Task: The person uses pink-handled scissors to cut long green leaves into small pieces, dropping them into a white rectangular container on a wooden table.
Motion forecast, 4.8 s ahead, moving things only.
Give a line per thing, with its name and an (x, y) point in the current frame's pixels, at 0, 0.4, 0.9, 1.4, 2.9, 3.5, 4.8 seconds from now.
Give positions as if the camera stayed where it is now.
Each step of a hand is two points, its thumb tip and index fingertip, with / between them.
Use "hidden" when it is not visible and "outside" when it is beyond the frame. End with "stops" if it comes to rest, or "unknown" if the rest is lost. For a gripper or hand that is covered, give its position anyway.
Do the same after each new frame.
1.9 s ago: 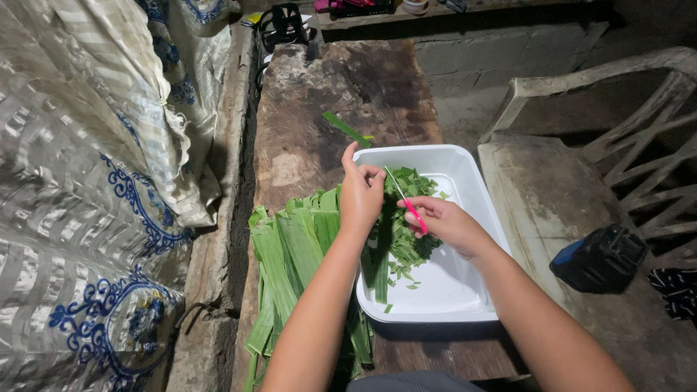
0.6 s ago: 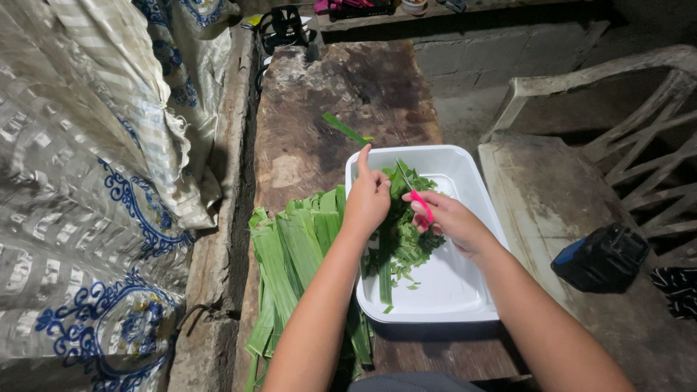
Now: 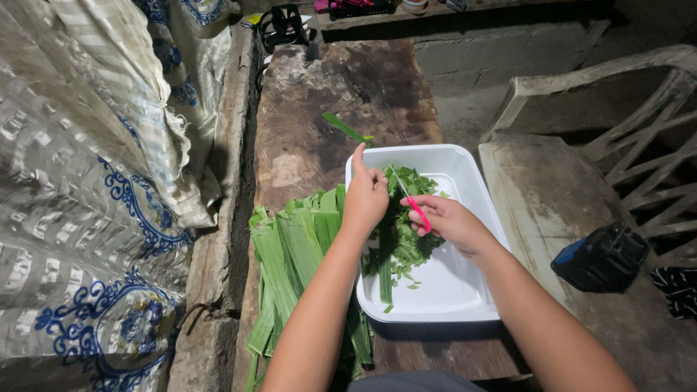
bunch of long green leaves: (388, 212) (386, 213) (380, 220) (393, 206) (382, 211) (388, 194) (385, 213)
left hand: (381, 181)/(359, 144) (380, 179)/(357, 145) (378, 174)/(347, 146) (386, 185)/(364, 148) (373, 170)/(334, 145) (384, 177)/(353, 144) (388, 180)/(356, 147)

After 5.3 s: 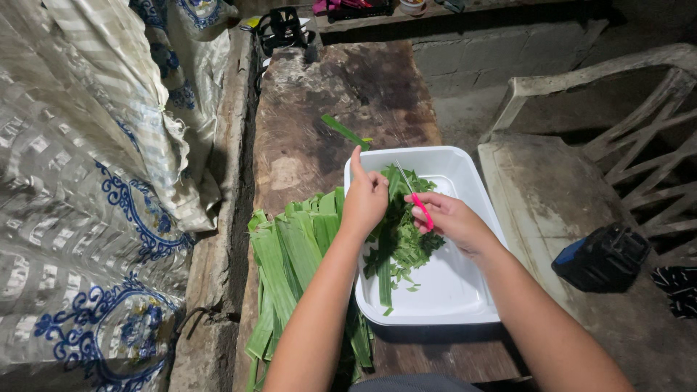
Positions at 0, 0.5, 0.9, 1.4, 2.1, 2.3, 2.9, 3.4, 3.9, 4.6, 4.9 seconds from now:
bunch of long green leaves: (391, 196) (390, 196) (389, 198) (389, 199) (396, 184) (395, 186) (392, 185) (389, 187) (387, 187) (393, 180) (392, 180)

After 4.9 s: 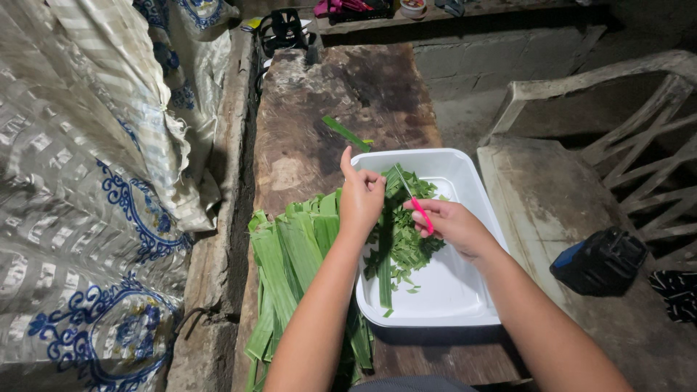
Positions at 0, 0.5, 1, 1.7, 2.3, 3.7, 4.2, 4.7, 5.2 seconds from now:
left hand: (382, 179)/(344, 149) (382, 179)/(344, 149) (381, 178)/(345, 148) (380, 176)/(342, 149) (380, 177)/(341, 150) (382, 175)/(340, 149) (385, 178)/(358, 152) (388, 204)/(378, 203) (391, 204)/(388, 200)

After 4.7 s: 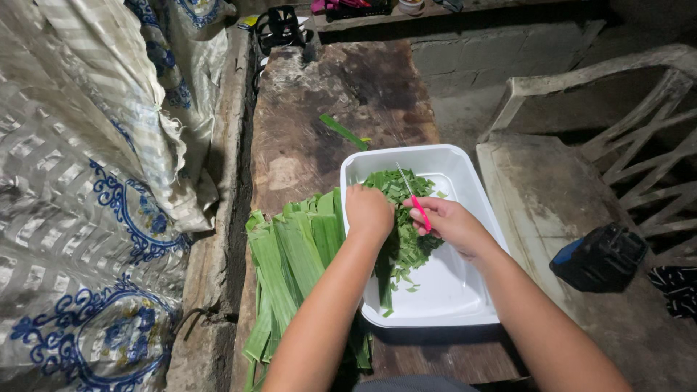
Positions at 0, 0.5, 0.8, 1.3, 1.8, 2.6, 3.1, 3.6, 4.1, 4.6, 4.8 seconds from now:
long green leaf strips: (383, 261) (380, 261) (381, 232) (386, 218) (386, 220) (383, 226) (381, 228) (389, 212) (392, 202) (395, 196) (395, 193)
left hand: (386, 204)/(376, 203) (389, 205)/(386, 201) (394, 190)/(392, 182) (390, 179)/(387, 180) (391, 180)/(389, 183) (388, 178)/(386, 181) (384, 177)/(368, 157) (391, 182)/(389, 182) stops
right hand: (414, 213)/(404, 205) (415, 213)/(406, 205) (417, 211)/(406, 203) (420, 203)/(410, 201) (418, 211)/(409, 202) (412, 220)/(401, 213) (410, 221)/(401, 213) (423, 201)/(412, 201) (424, 200)/(411, 202) (422, 210)/(412, 200) (424, 203)/(411, 202)

